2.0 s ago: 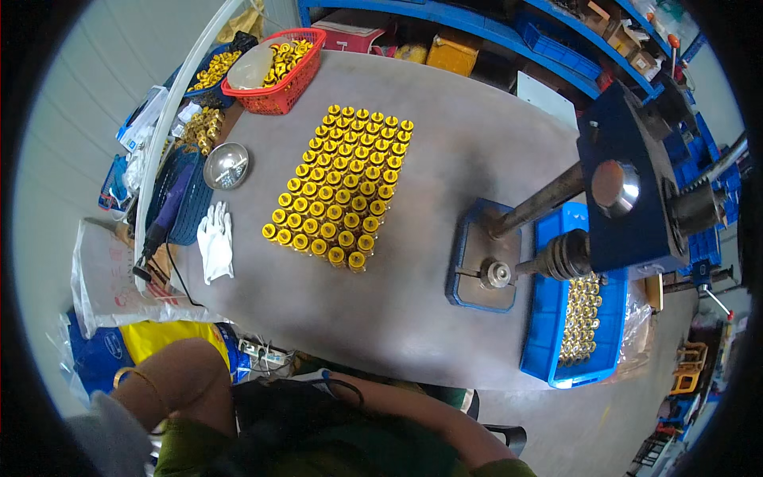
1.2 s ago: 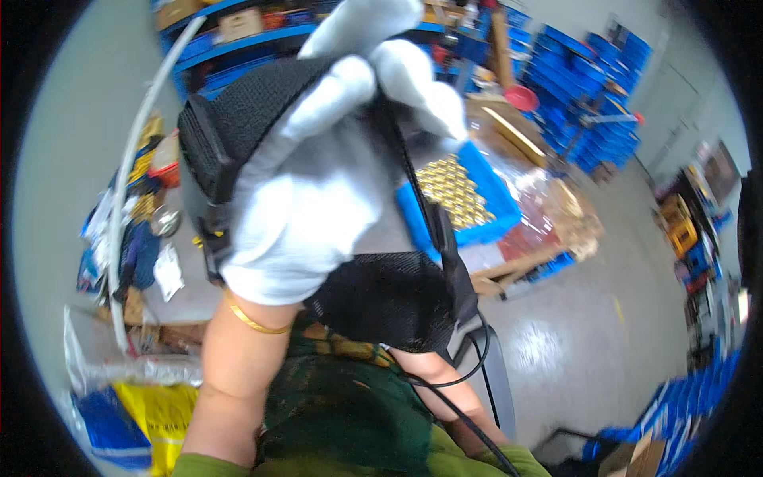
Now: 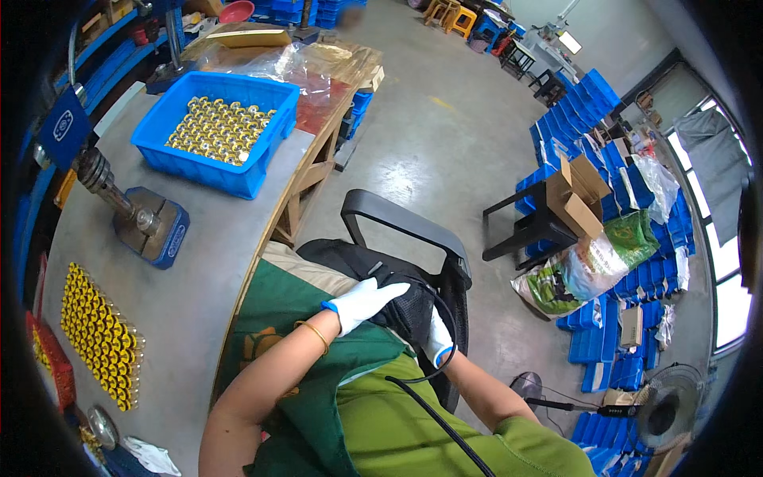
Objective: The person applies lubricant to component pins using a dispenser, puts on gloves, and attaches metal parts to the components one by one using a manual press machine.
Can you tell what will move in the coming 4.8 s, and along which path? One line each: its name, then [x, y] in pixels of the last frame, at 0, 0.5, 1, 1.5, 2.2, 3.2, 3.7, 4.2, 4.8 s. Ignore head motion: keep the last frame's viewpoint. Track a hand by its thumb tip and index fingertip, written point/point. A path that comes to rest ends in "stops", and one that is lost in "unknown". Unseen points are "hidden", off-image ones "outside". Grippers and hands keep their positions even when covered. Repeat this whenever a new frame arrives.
black mesh pouch with strap: [405, 308] [386, 304] [391, 286] [363, 269] [329, 253] stops
brass component with yellow cap: hidden hidden hidden hidden hidden hidden [71, 185] [77, 217] [83, 208]
left hand: [399, 286]/[401, 285] [347, 253]/[353, 259] [267, 278]/[285, 269] [234, 337]/[235, 321] [204, 293]/[206, 280] [190, 288]/[178, 269] [150, 272]/[137, 261] [158, 209]/[141, 211] [160, 212]/[149, 217]
right hand: [430, 301]/[415, 298] [394, 281]/[386, 275] [410, 267]/[413, 271] [383, 267]/[371, 246] [323, 212]/[312, 204] [202, 111]/[211, 109] [160, 192]/[157, 177] unknown

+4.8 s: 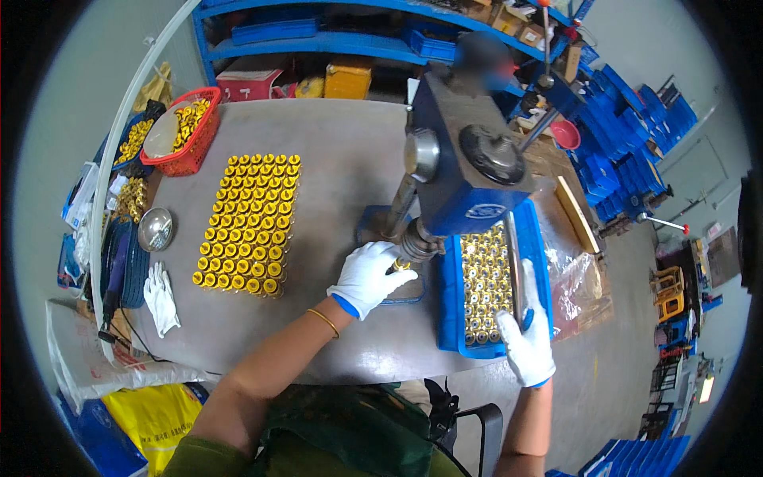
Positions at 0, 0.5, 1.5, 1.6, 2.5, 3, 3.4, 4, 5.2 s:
press lever with red knob: [514, 265] [576, 76] [576, 76] [576, 76] [615, 248] [505, 265] [559, 72] [603, 113] [610, 236]
brass component with yellow cap: [401, 265] [396, 259] [232, 154] [232, 153] [226, 156] stops
brass component with yellow cap: hidden hidden hidden hidden [405, 266] [398, 267] [387, 256] [223, 161] [222, 168]
left hand: [411, 277]/[399, 260] [406, 272]/[396, 253] [238, 160]/[232, 151] [238, 161]/[232, 150] [417, 286]/[409, 257] [410, 278]/[402, 258] [400, 272]/[390, 252] [232, 169]/[223, 157] [412, 276]/[400, 254]
right hand: [499, 319]/[527, 268] [503, 158]/[494, 150] [460, 246]/[468, 223] [440, 279]/[442, 262] [670, 243]/[687, 235] [507, 321]/[531, 260] [555, 116]/[524, 108] [448, 209]/[450, 196] [633, 214]/[657, 202]

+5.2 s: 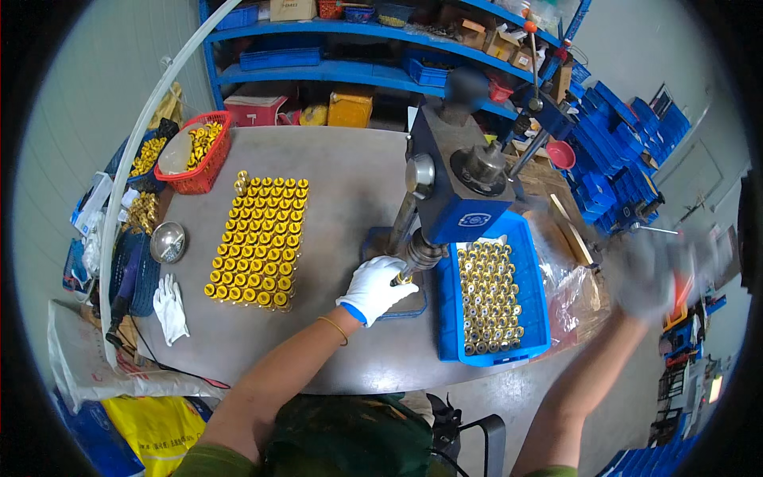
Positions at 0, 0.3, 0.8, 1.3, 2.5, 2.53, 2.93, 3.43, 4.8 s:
press lever with red knob: [602, 244] [510, 274] [567, 118] [585, 126] [592, 158] [608, 203] [504, 267] [551, 97] [568, 94]
brass component with yellow cap: [402, 279] [404, 277] [400, 273] [257, 197] [235, 195] stops
brass component with yellow cap: hidden hidden hidden hidden [394, 282] [394, 282] [404, 277] [400, 271] [233, 206]
left hand: [414, 290]/[403, 270] [416, 290]/[406, 274] [405, 289]/[397, 269] [277, 209]/[266, 200] [406, 295]/[398, 273] [406, 294]/[397, 274] [411, 290]/[401, 274] [407, 288]/[399, 268] [367, 275]/[359, 246]
right hand: [615, 217]/[637, 204] [503, 318]/[526, 273] [622, 116]/[576, 88] [474, 239]/[476, 229] [654, 158]/[605, 119] [680, 188]/[634, 144] [498, 312]/[522, 269] [506, 146]/[493, 146] [468, 228]/[458, 216]

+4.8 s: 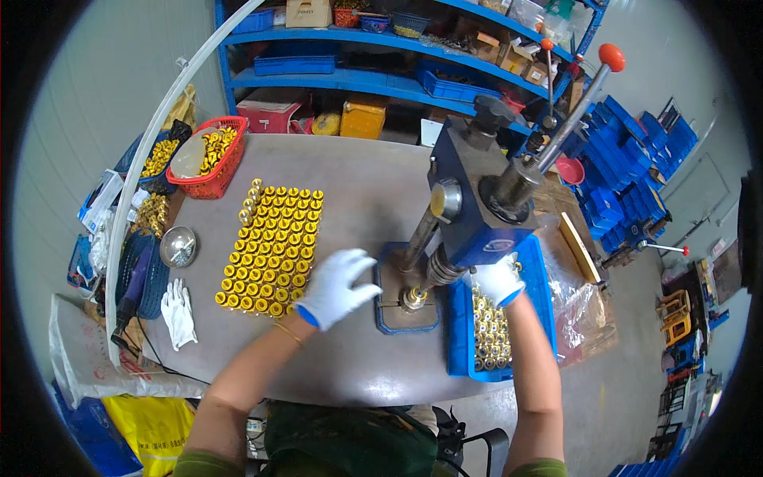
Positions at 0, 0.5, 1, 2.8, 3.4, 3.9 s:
press lever with red knob: [577, 113] [535, 294] [603, 284] [568, 110] [512, 280] [557, 110]
brass component with yellow cap: [414, 297] [411, 294] [417, 293] [233, 230] stops
left hand: [375, 289]/[367, 260] [420, 304]/[415, 286] [419, 304]/[411, 281] [387, 298]/[379, 265] [420, 302]/[413, 285] [419, 300]/[409, 283]
right hand: [477, 245]/[466, 233] [564, 336]/[564, 292] [682, 308]/[654, 274] [527, 180]/[504, 167] [500, 327]/[523, 286] [538, 171]/[528, 166]

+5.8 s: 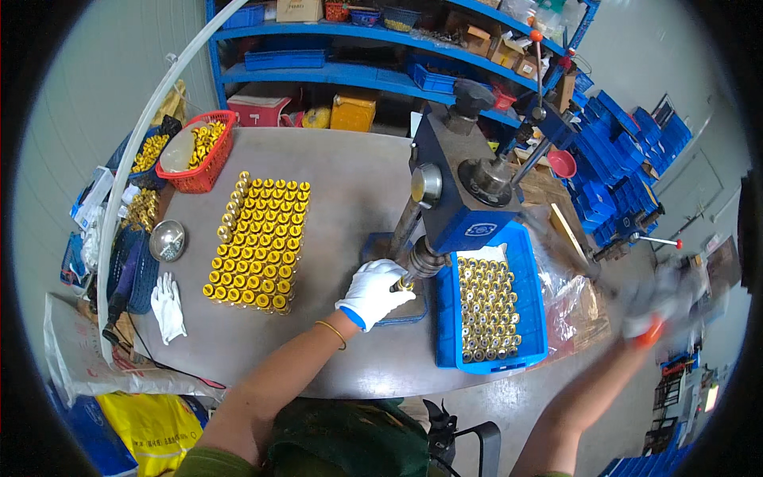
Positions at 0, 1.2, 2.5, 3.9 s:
press lever with red knob: [590, 274] [554, 98] [588, 261] [566, 98]
brass component with yellow cap: [404, 284] [267, 241] [215, 245] [215, 245]
brass component with yellow cap: hidden hidden [410, 284] [375, 274]
left hand: [411, 297]/[402, 275] [295, 251]/[281, 239] [412, 294]/[401, 270] [372, 271]/[373, 263]
right hand: [627, 245]/[637, 237] [452, 259]/[461, 251] [645, 267]/[656, 251] [467, 250]/[476, 249]

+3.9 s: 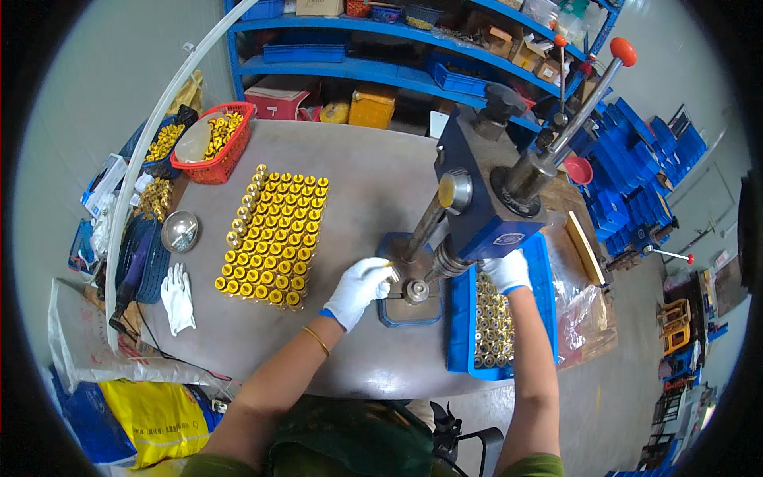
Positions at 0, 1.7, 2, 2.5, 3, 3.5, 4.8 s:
press lever with red knob: [589, 105] [620, 239] [569, 100] [576, 103] [576, 103] [610, 166] [560, 96]
brass component with yellow cap: [391, 274] [219, 249] [214, 254] [224, 252] stops
brass component with yellow cap: hidden [408, 287] [408, 287] [423, 287] [361, 272] [209, 266] [217, 267]
left hand: [388, 272]/[390, 263] [232, 253]/[227, 238] [229, 261]/[220, 237] [419, 304]/[411, 276] [369, 283]/[360, 268] [227, 274]/[217, 255] [422, 293]/[413, 276]
right hand: [483, 253]/[492, 253] [675, 257]/[660, 232] [577, 142]/[551, 123] [480, 264]/[490, 259] [417, 293]/[434, 290] [669, 146]/[627, 105] [489, 260]/[506, 257]

